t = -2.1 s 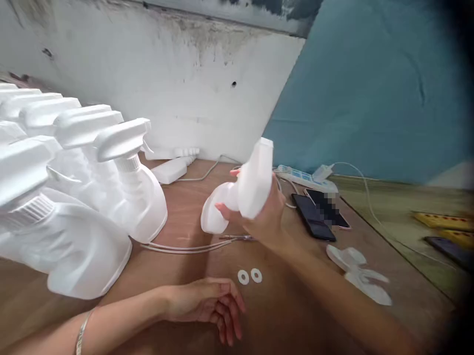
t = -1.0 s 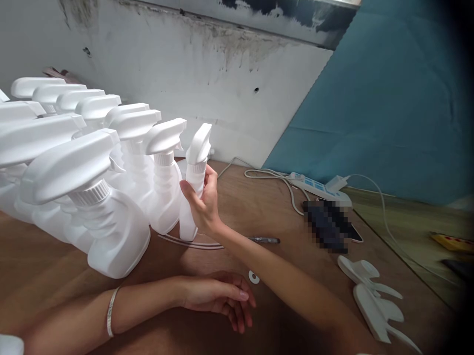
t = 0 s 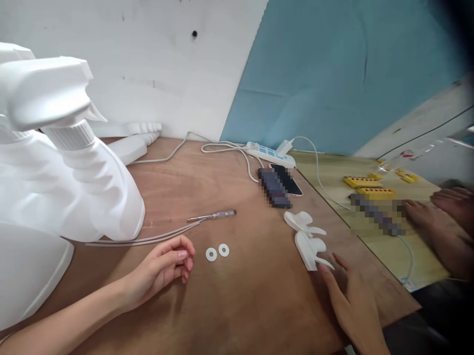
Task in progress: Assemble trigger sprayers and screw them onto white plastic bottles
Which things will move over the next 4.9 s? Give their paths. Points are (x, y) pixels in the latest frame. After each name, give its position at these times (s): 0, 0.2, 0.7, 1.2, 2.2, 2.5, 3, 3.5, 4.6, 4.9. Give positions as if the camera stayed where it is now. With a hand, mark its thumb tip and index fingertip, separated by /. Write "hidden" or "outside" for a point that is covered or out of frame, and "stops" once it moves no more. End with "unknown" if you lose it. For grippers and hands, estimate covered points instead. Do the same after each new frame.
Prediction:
white trigger sprayer head: (310, 250) (307, 249) (245, 246) (200, 282) (190, 270) (193, 262) (196, 265) (198, 267) (197, 269) (200, 271)
white ring gasket: (211, 254) (211, 254) (211, 254) (211, 254) (197, 273) (195, 269) (198, 274) (199, 278) (198, 273) (197, 271)
left hand: (190, 254)/(190, 258) (191, 252)/(191, 256) (199, 276)/(198, 238) (199, 295)/(199, 280) (196, 282)/(195, 270) (190, 278)/(195, 261) (192, 283)/(203, 275) (198, 284)/(203, 280) (197, 280)/(200, 269) (193, 282)/(199, 275)
right hand: (325, 267)/(334, 257) (309, 255)/(314, 251) (244, 260)/(251, 239) (218, 260)/(212, 240) (200, 287)/(199, 270) (200, 277)/(200, 267) (202, 280)/(201, 274) (206, 284)/(199, 278) (209, 283)/(208, 268) (224, 236)/(219, 233)

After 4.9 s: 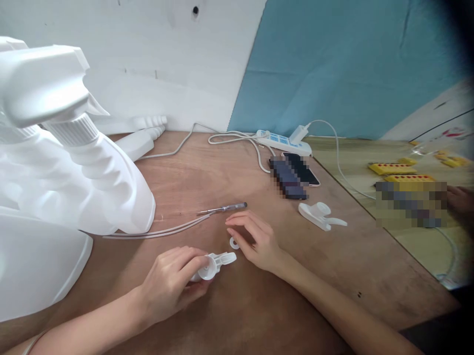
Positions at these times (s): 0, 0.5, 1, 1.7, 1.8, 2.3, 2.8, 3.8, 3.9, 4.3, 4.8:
white trigger sprayer head: (210, 265) (207, 259) (205, 257) (205, 259) (205, 260) (205, 261) (204, 259) (204, 260) (204, 258) (203, 262) (199, 268)
white trigger sprayer head: (318, 216) (318, 216) (313, 210) (269, 208) stops
translucent dip tube: (159, 232) (159, 232) (159, 232) (155, 232) (155, 232) (219, 230) (214, 164) (256, 179) (251, 177) (223, 185) (163, 288)
translucent dip tube: (159, 236) (159, 236) (159, 236) (154, 237) (153, 237) (218, 236) (235, 231) stops
left hand: (204, 274)/(210, 267) (200, 266)/(205, 254) (201, 266)/(204, 251) (200, 266)/(206, 262) (201, 267)/(207, 263) (202, 272)/(206, 264) (202, 265)/(205, 261) (201, 264)/(200, 259) (201, 263)/(200, 259) (201, 266)/(201, 262) (201, 269)/(203, 264)
right hand: (235, 229)/(229, 226) (278, 215)/(278, 209) (310, 213)/(316, 209) (206, 222)/(197, 223) (203, 222)/(196, 225) (246, 213)/(245, 218) (252, 185)/(251, 185) (211, 243)/(201, 239) (212, 240)/(203, 235) (207, 249)/(199, 248) (213, 264)/(201, 272)

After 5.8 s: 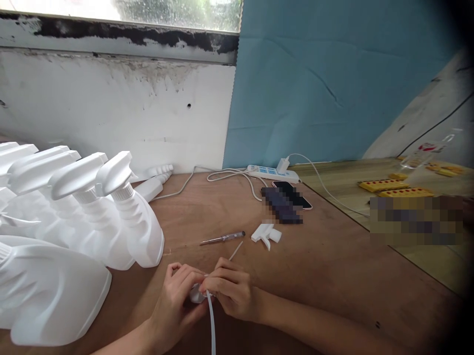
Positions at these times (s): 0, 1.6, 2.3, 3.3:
white trigger sprayer head: (199, 293) (202, 290) (207, 308) (189, 276)
translucent dip tube: (213, 323) (206, 220) (223, 227) hidden
white plastic bottle: (154, 172) (181, 143) (224, 124) (264, 250)
left hand: (204, 295)/(205, 292) (198, 296)/(200, 275) (200, 306)/(204, 293) (196, 266)/(196, 269)
right hand: (212, 285)/(202, 292) (199, 162)/(200, 157) (223, 159)/(222, 159) (223, 286)/(228, 259)

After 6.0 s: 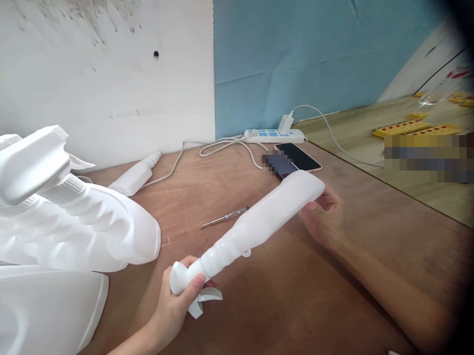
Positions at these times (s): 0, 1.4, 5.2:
white trigger sprayer head: (189, 283) (185, 282) (189, 331)
white plastic bottle: (267, 217) (268, 214) (258, 196)
left hand: (204, 273)/(208, 278) (198, 268)/(204, 278) (196, 268)/(212, 298)
right hand: (303, 201)/(307, 198) (298, 212)/(299, 186) (221, 248)/(217, 268)

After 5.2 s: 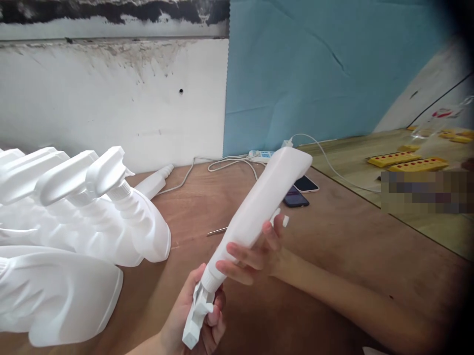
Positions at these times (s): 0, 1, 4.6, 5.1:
white trigger sprayer head: (199, 314) (208, 318) (29, 250) (29, 261)
white trigger sprayer head: (281, 219) (281, 219) (281, 219) (268, 221)
white plastic bottle: (259, 207) (235, 201) (97, 292) (95, 302)
left hand: (204, 266)/(219, 286) (198, 266)/(223, 295) unknown
right hand: (227, 250)/(224, 263) (209, 233)/(222, 252) outside/(73, 264) (262, 228)/(257, 221)

